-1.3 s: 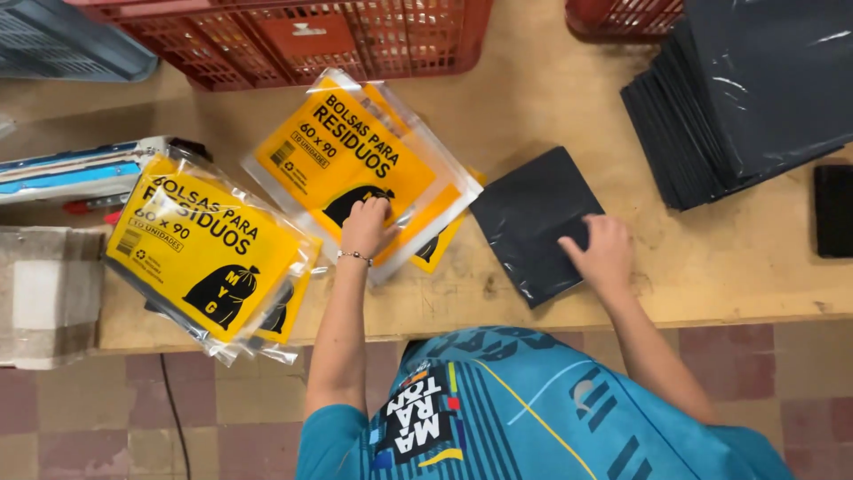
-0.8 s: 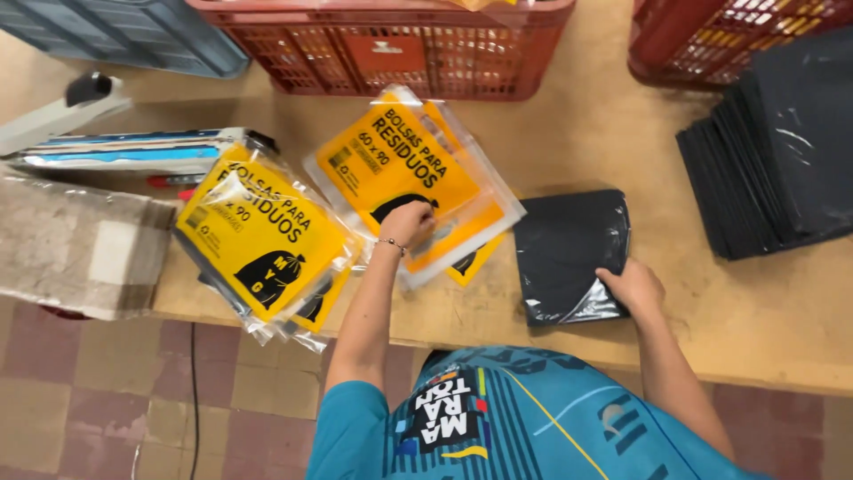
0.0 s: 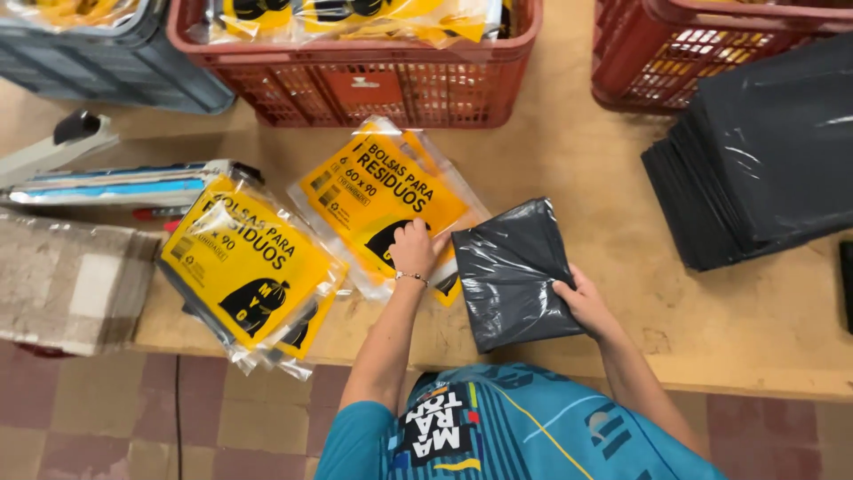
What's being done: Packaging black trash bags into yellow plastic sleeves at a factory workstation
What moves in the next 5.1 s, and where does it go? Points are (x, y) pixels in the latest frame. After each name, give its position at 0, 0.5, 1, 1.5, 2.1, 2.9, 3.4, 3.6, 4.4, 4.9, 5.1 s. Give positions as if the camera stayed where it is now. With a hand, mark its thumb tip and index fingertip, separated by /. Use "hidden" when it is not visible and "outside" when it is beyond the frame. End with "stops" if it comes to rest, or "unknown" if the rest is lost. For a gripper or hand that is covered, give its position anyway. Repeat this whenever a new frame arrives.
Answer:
folded black trash bags: (514, 275) (517, 278) (486, 284) (456, 299) (453, 293) hidden hidden hidden hidden hidden hidden
yellow printed plastic sleeve: (377, 203) (376, 208) (372, 207) (381, 217) (388, 214) (449, 278) (291, 283) (225, 249) (264, 265) (276, 280) (278, 278)
stack of filled yellow sleeves: (248, 271) (248, 271) (248, 271) (248, 271) (248, 271) (248, 271) (248, 271) (248, 271) (248, 271) (259, 290) (259, 288)
left hand: (451, 235)/(421, 231) (442, 242)/(432, 236) (429, 238)/(426, 237) (430, 243)/(429, 236) (437, 257)/(441, 250) (401, 329)/(407, 328) (292, 340)/(365, 320) (245, 304)/(243, 295) (232, 224)/(207, 209) (240, 255)/(213, 240) (241, 250)/(199, 225)
right hand: (552, 281)/(550, 259) (559, 281)/(557, 264) (522, 285)/(519, 264) (479, 289)/(465, 267) (466, 218)/(467, 221) (514, 236)/(518, 244) (267, 262)/(279, 278) (281, 236)/(299, 248) (318, 271)/(316, 244) (338, 266)/(335, 257) (342, 265)/(352, 256)

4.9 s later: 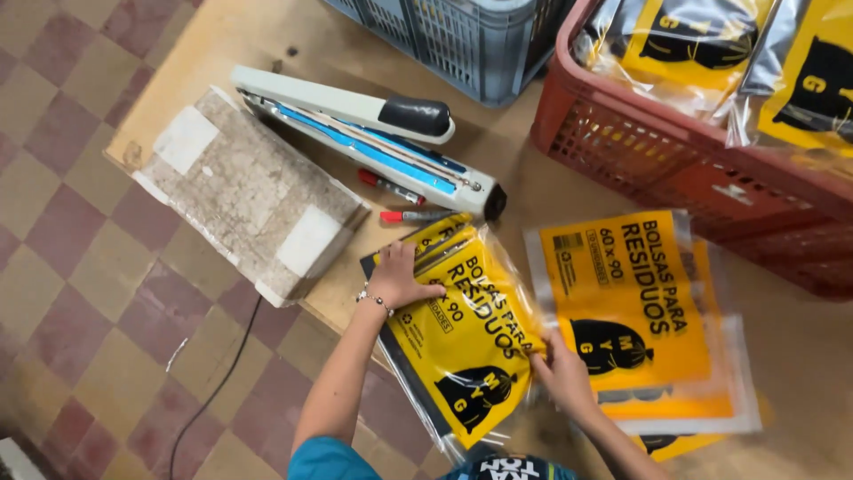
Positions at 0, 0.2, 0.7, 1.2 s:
stack of filled yellow sleeves: (450, 344) (452, 342) (457, 357) (452, 384)
left hand: (445, 293)/(418, 251) (448, 286)/(412, 230) (437, 298)/(419, 283) (424, 335)/(418, 322)
right hand: (534, 355)/(531, 338) (542, 360)/(551, 348) (519, 404)/(519, 379) (520, 380)/(513, 363)

